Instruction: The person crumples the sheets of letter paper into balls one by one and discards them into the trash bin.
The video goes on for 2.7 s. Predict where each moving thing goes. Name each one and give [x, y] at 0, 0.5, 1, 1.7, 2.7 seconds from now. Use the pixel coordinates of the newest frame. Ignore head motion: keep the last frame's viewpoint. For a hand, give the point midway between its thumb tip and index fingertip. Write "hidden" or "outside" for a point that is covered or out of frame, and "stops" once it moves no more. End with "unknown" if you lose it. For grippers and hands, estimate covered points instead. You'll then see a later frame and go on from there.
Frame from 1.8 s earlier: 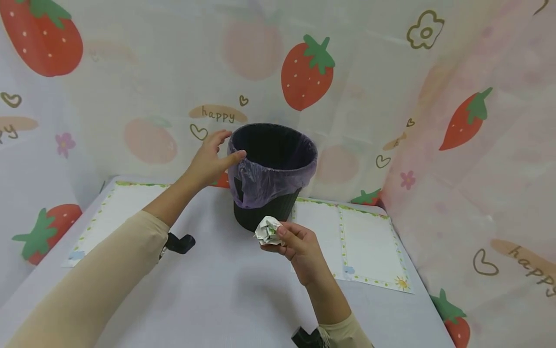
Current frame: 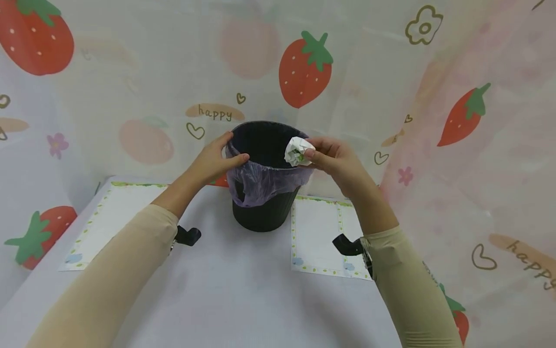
crumpled paper ball: [299, 152] [300, 117] [287, 110] [270, 151] hidden
right hand: [298, 153] [296, 122] [285, 114] [272, 112] [281, 138]

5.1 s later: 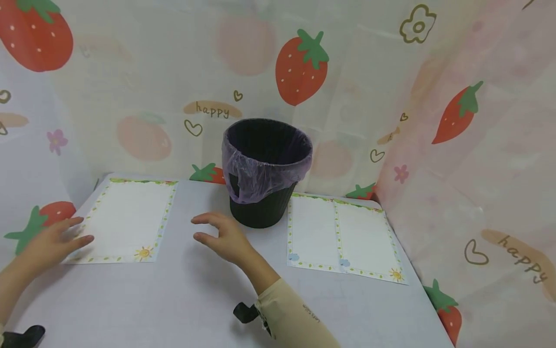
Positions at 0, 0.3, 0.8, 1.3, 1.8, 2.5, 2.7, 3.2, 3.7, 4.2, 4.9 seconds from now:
letter paper sheet with decorated border: [127, 218] [127, 219] [138, 226] [160, 241] [172, 255] [178, 274] [182, 278] [184, 278] [184, 275] [182, 272] [178, 249]
left hand: [99, 225] [105, 234] [114, 240] [133, 252] [145, 265] [161, 252] [166, 253] [166, 254] [165, 252] [157, 232] [141, 220]
right hand: [196, 225] [185, 232] [189, 232] [200, 227] [211, 234] [223, 241] [225, 244] [227, 245] [226, 240] [228, 234] [222, 237]

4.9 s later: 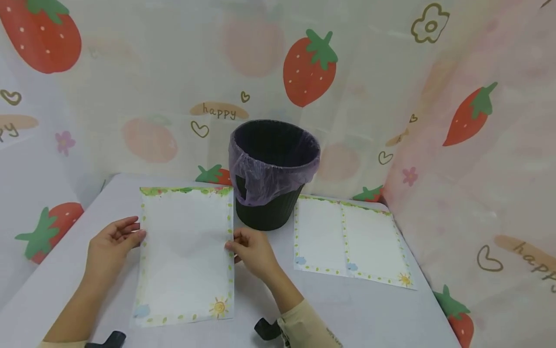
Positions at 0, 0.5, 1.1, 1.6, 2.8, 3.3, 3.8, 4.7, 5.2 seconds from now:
letter paper sheet with decorated border: [186, 253] [202, 224] [245, 218] [251, 222] [256, 235] [257, 232] [244, 235] [256, 218] [250, 218]
left hand: [148, 222] [161, 214] [212, 211] [237, 216] [246, 232] [248, 229] [240, 221] [245, 225] [242, 217]
right hand: [228, 240] [242, 228] [273, 219] [275, 213] [261, 230] [255, 235] [245, 253] [251, 239] [239, 251]

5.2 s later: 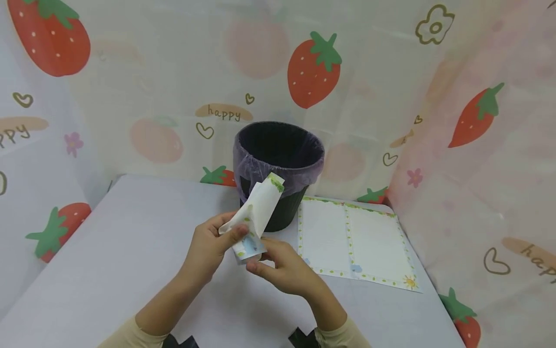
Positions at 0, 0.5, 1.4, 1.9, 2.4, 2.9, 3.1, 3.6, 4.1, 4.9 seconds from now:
letter paper sheet with decorated border: [255, 218] [262, 225] [269, 228] [263, 221] [269, 221] [272, 224] [268, 219] [263, 232] [258, 246] [263, 244]
left hand: [247, 218] [253, 231] [261, 239] [251, 226] [248, 225] [262, 238] [255, 229] [257, 233] [248, 223] [263, 240]
right hand: [243, 251] [256, 238] [262, 233] [253, 244] [250, 241] [256, 239] [266, 229] [254, 238] stops

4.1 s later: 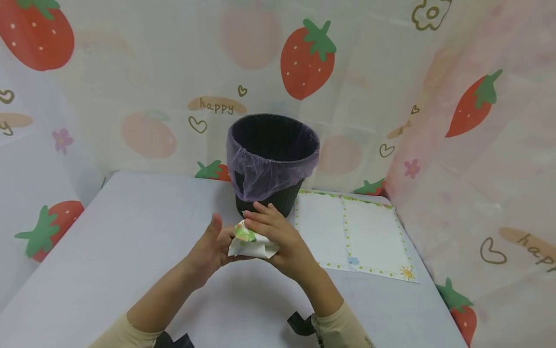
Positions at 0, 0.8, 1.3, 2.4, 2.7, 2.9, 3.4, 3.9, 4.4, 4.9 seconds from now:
letter paper sheet with decorated border: [252, 242] [257, 240] [264, 232] [260, 235] [259, 233] [262, 232] [254, 236] [253, 235] [255, 234] [259, 239]
left hand: [242, 219] [257, 236] [262, 230] [252, 242] [253, 232] [247, 224] [253, 230] [251, 225] [253, 229] [256, 235]
right hand: [247, 233] [248, 235] [259, 226] [250, 224] [257, 221] [258, 221] [252, 228] [250, 228] [247, 238] [252, 244]

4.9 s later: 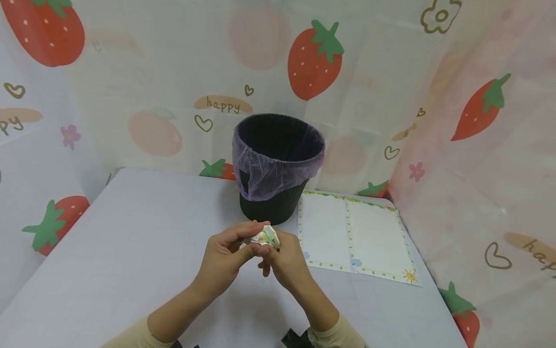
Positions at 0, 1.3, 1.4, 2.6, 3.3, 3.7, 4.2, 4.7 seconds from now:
letter paper sheet with decorated border: [264, 238] [254, 238] [256, 238] [258, 232] [258, 235] [255, 236] [258, 247] [257, 251]
left hand: [261, 234] [260, 232] [259, 231] [255, 227] [260, 232] [255, 231] [256, 238] [257, 245]
right hand: [257, 243] [256, 237] [254, 235] [251, 226] [253, 227] [257, 226] [260, 235] [258, 239]

